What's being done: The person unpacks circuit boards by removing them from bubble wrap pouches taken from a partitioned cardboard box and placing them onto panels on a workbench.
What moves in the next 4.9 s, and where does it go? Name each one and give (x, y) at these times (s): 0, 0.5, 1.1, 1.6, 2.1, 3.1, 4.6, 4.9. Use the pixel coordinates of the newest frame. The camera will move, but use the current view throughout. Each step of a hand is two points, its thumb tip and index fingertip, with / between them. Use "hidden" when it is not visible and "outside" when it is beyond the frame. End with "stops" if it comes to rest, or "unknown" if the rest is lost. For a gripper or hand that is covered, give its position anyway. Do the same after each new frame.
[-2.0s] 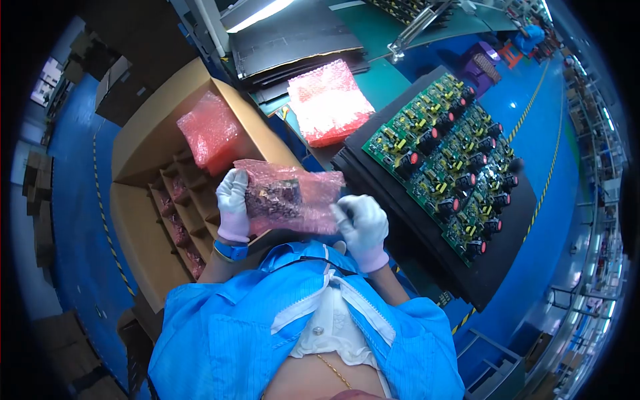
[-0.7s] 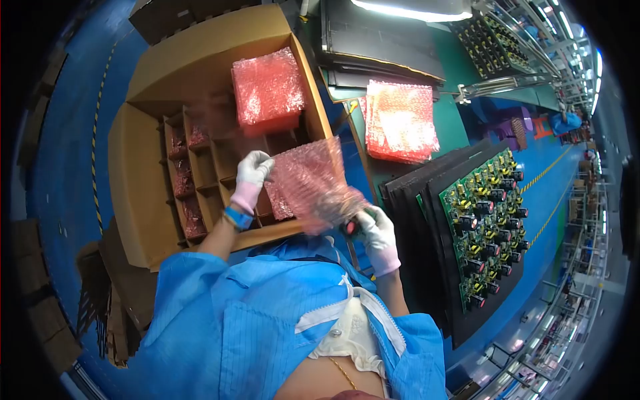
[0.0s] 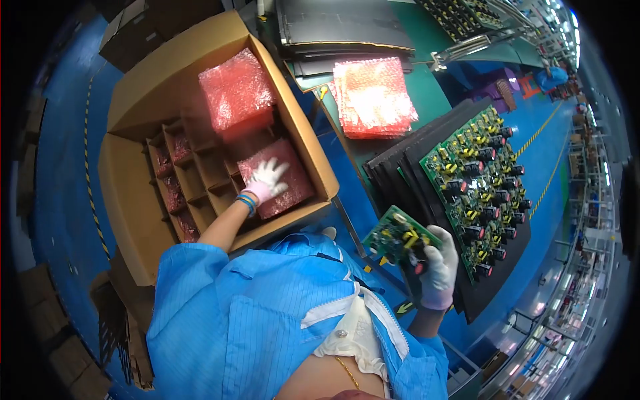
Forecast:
green circuit board: (402, 240) (514, 243) (512, 214) (515, 206) stops
green circuit board: hidden hidden hidden hidden hidden (272, 198) (330, 237) (328, 215)
pink bubble wrap pouch: (187, 228) (187, 228) (187, 228) (187, 228) (188, 226) (270, 200) (345, 248) (333, 224)
left hand: (283, 186)/(285, 165) (277, 171)/(275, 159) (262, 171)/(256, 161) (262, 179)/(257, 173) (190, 231)/(188, 224) (246, 200)/(259, 195) (308, 201)/(321, 204) (287, 207)/(308, 178)
right hand: (429, 246)/(430, 229) (544, 264)/(540, 257) (540, 230)/(540, 231) (514, 305)/(517, 295) (318, 226)/(316, 218) (293, 184)/(282, 173) (343, 255)/(341, 226) (352, 231)/(346, 208)

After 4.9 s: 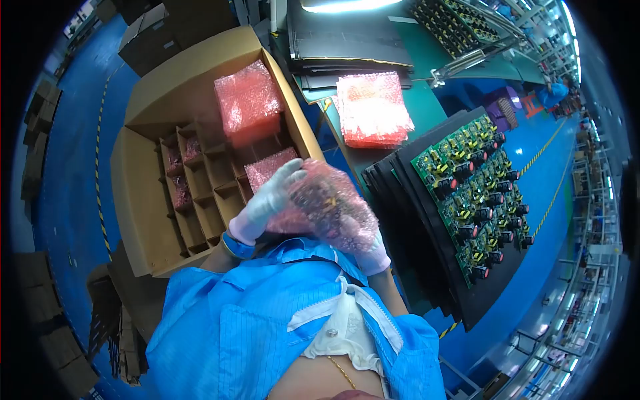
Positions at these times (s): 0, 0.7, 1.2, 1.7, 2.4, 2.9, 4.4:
green circuit board: (322, 202) (316, 181) (317, 186) (405, 241) (512, 259) (517, 247) hidden
pink bubble wrap pouch: (325, 207) (311, 190) (295, 169) (278, 179) stops
left hand: (284, 186)/(305, 167) (270, 169)/(274, 168) (250, 158)/(249, 156) (263, 171)/(262, 161) (277, 159)/(278, 155) (269, 182)/(269, 178) (253, 354)/(262, 331)
right hand: (345, 220)/(340, 201) (333, 198)/(333, 186) (345, 193)/(342, 189) (434, 244)/(436, 231) (527, 265)/(523, 261) (521, 253)/(527, 249) (292, 182)/(296, 186)

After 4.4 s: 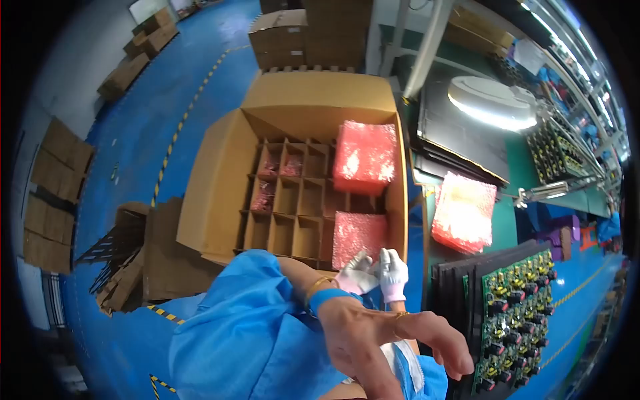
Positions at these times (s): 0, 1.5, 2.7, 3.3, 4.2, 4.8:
left hand: (380, 395)/(429, 381) outside outside outside (370, 224)/(384, 231) (387, 350)/(410, 330)

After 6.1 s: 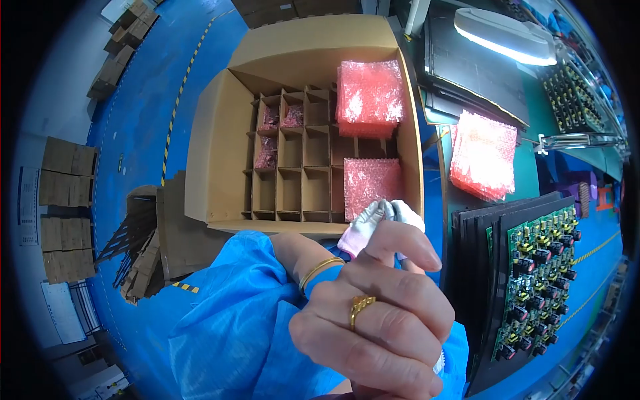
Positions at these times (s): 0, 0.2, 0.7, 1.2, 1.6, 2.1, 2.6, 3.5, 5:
white glove with pink cuff: (362, 228) (361, 222) (370, 236) (383, 213) (369, 231) (370, 231) (368, 206) hidden hidden
left hand: (425, 397)/(424, 371) (422, 388)/(430, 363) (389, 221)/(390, 216) (406, 260)/(415, 256) (428, 375)/(463, 384) (344, 242)/(348, 208) (360, 198)/(361, 200) (380, 181)/(397, 160) (337, 112)/(370, 108)
right hand: (387, 206)/(392, 209) (387, 206)/(392, 209) (388, 207)/(392, 208) (387, 207)/(392, 210) (389, 207)/(393, 209) (390, 206)/(394, 206) (379, 218)/(394, 206) (374, 203)/(377, 196) (393, 139)/(386, 147)

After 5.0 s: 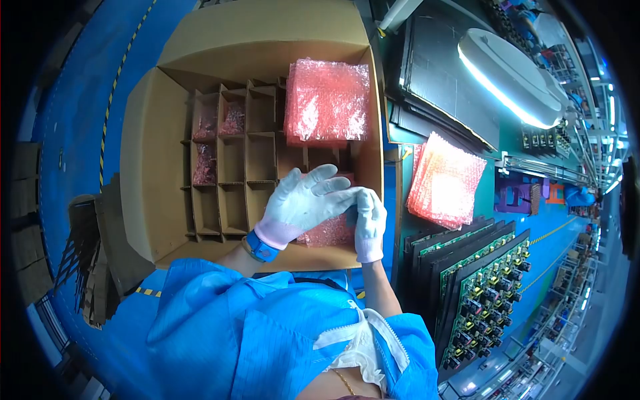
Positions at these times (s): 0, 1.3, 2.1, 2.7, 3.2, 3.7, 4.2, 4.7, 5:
green circuit board: hidden (228, 111) (380, 281) (366, 294) (376, 303) (382, 300) (388, 310) (378, 298) (384, 276)
pink bubble wrap pouch: (233, 119) (228, 108) (385, 292) (363, 299) (386, 310) (389, 305) (392, 310) (381, 303) (389, 277)
left hand: (293, 167)/(337, 166) (231, 122)/(229, 115) (375, 262)/(376, 252) (379, 264)/(382, 272) (377, 265)/(376, 269) (383, 266)/(372, 263) (395, 288)/(386, 284) (384, 269)/(383, 269) (355, 270)/(357, 253)
right hand: (359, 194)/(348, 198) (341, 231)/(345, 231) (401, 284)/(384, 257) (411, 325)/(420, 308) (418, 310)/(427, 303) (397, 327)/(407, 313) (383, 330)/(390, 295) (379, 312)/(383, 282) (385, 296)/(384, 279)

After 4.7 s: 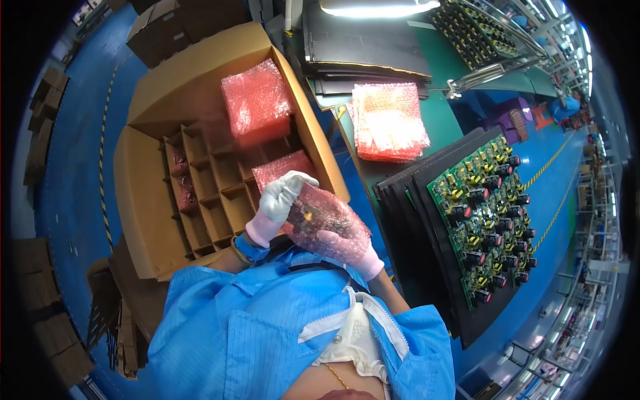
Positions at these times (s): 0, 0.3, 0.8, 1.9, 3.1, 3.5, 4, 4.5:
green circuit board: (318, 217) (329, 203) (329, 220) (503, 315) hidden hidden hidden hidden
pink bubble wrap pouch: (325, 222) (338, 204) (289, 177) (285, 184) stops
circuit board in pink pouch: (186, 194) (186, 194) (186, 194) (186, 194) (186, 194) (184, 188) (181, 186) (300, 185)
left hand: (301, 179)/(314, 188) (297, 206)/(301, 195) (255, 162)/(253, 160) (297, 185)/(295, 171) (295, 202)/(290, 188) (189, 186)/(187, 181) (181, 192)/(180, 189) (253, 192)/(268, 181)
right hand: (324, 230)/(320, 203) (338, 222)/(333, 208) (344, 225)/(346, 216) (516, 325)/(513, 318) (348, 227)/(349, 218) (282, 205)/(287, 200) (283, 198)/(287, 195) (323, 172)/(296, 169)

